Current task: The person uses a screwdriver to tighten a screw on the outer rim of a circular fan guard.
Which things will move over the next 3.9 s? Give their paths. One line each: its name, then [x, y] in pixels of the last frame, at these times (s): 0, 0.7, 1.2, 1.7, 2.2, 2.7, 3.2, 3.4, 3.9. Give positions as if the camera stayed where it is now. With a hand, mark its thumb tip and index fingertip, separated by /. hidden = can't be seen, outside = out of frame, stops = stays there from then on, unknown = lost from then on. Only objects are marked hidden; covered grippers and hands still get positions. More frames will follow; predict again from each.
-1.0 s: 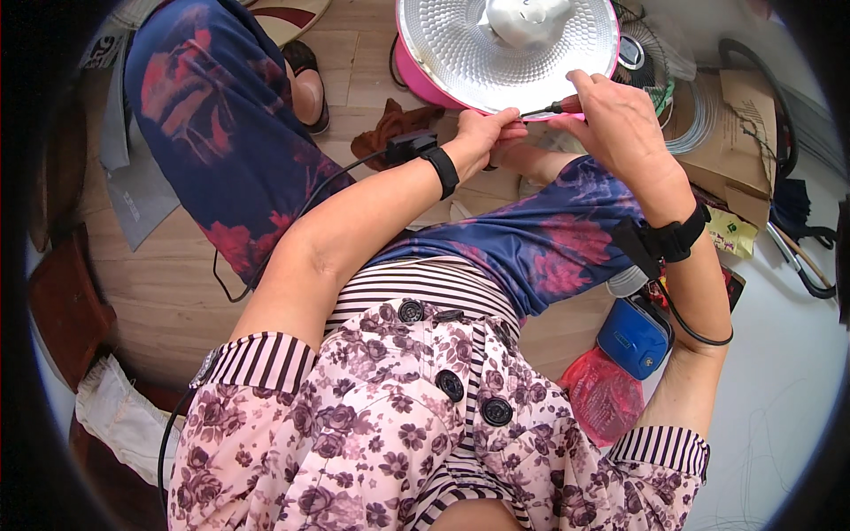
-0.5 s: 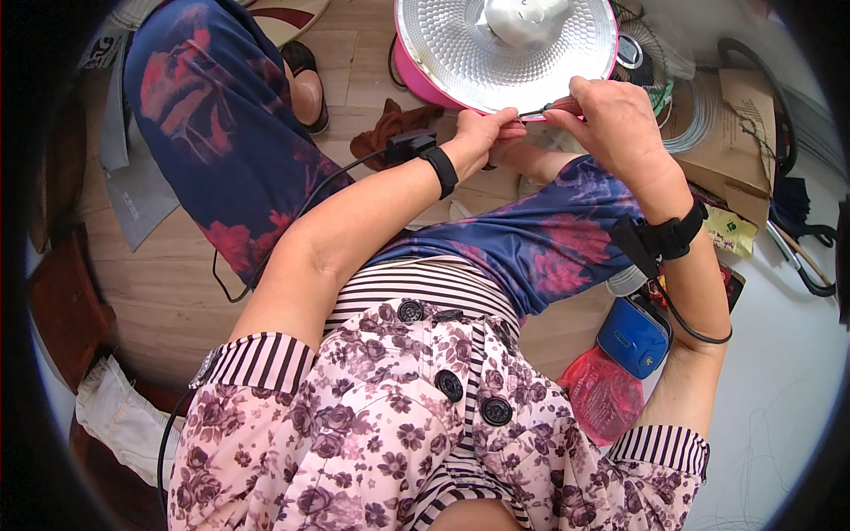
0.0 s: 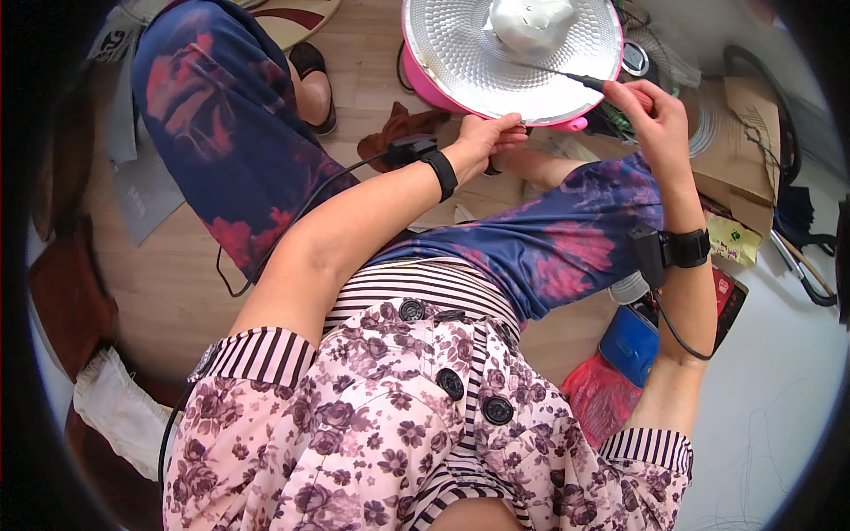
pink dish heater with silver reflector: [513, 44] [560, 5] [560, 5] [560, 5] [560, 5] [560, 5] [548, 8] [554, 10] [563, 20]
red and black screwdriver: [595, 84] [650, 76] [645, 73] [697, 109] [721, 111] [708, 90] [680, 57] [657, 43] [604, 38]
left hand: [516, 114]/[518, 117] [504, 142]/[502, 140] [384, 101]/[382, 91] [379, 56]/[381, 48] [376, 55]/[380, 49] outside outside outside outside
right hand: [615, 86]/[614, 87] [661, 88]/[642, 82] [661, 93]/[635, 79] [712, 125]/[684, 110] [729, 137]/[707, 103] [712, 99]/[702, 74] [681, 56]/[669, 61] [641, 37]/[632, 45] [597, 23]/[594, 40]

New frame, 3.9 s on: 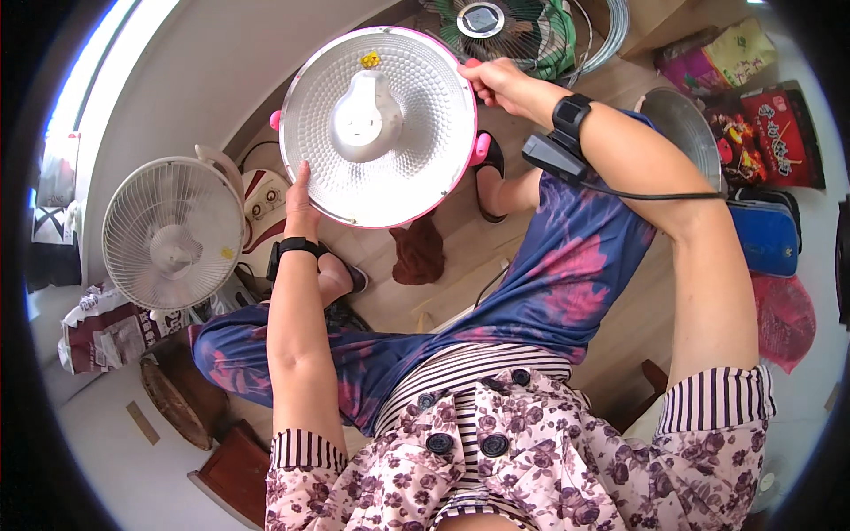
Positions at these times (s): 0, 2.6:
pink dish heater with silver reflector: [379, 127] [366, 101]
left hand: [305, 160]/[313, 157] [203, 62]/[216, 59]
right hand: [454, 62]/[468, 74] outside

